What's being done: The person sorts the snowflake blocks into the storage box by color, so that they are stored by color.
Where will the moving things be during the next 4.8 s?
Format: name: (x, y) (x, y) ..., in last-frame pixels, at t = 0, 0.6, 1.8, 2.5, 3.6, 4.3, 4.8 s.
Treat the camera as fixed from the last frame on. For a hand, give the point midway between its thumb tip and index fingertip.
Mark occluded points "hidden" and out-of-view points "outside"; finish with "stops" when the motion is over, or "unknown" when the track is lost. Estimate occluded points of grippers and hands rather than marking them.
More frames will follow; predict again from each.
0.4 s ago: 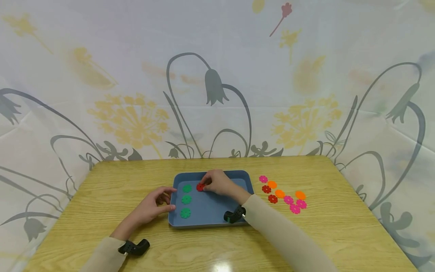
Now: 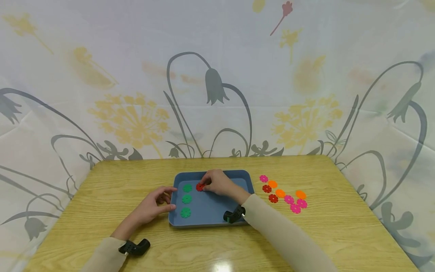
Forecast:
red snowflake block: (267, 189) (267, 189) (267, 189) (267, 188) (265, 190) (265, 185) (257, 178)
right hand: (203, 187) (206, 184) (265, 182) (266, 188) (266, 189) (266, 183) (258, 177)

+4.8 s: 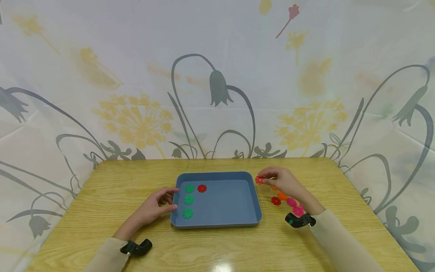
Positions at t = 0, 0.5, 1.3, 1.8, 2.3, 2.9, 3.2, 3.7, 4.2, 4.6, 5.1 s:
red snowflake block: (260, 180) (242, 179) (211, 193) (206, 197) stops
right hand: (261, 179) (243, 179) (213, 193) (209, 196) (207, 197) (207, 197) (209, 194) (234, 178) (263, 183) (272, 190) (274, 198)

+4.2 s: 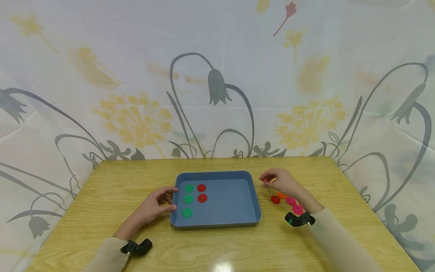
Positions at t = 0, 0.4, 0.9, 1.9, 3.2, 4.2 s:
red snowflake block: (275, 199) (275, 199) (275, 199) (273, 199) (270, 189) (241, 186)
right hand: (262, 182) (271, 189) (273, 197) (273, 199) (270, 187) (243, 186)

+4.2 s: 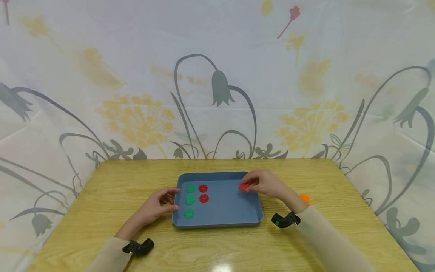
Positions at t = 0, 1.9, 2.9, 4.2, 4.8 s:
red snowflake block: (243, 187) (205, 210) stops
right hand: (245, 187) (208, 206) (217, 199) (278, 185) (277, 186)

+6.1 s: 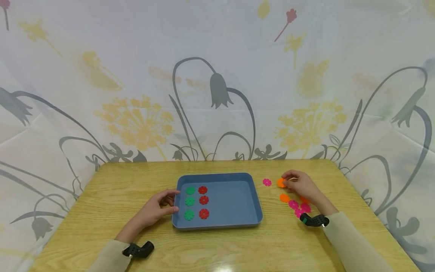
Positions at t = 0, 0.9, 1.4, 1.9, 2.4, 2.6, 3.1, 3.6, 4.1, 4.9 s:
orange snowflake block: (281, 183) (268, 179) (254, 181) (239, 185) (227, 186) (223, 186) (218, 189) stops
right hand: (283, 180) (270, 179) (255, 180) (240, 184) (229, 185) (225, 186) (221, 189) (219, 190) (219, 189) (247, 175)

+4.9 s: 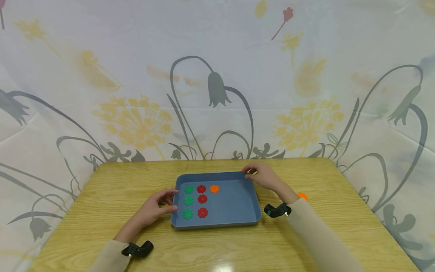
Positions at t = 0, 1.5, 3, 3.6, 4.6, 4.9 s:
orange snowflake block: hidden (282, 195) (284, 183) (272, 180) (229, 190) (220, 193)
right hand: (245, 174) (280, 194) (284, 180) (274, 179) (232, 189) (224, 192)

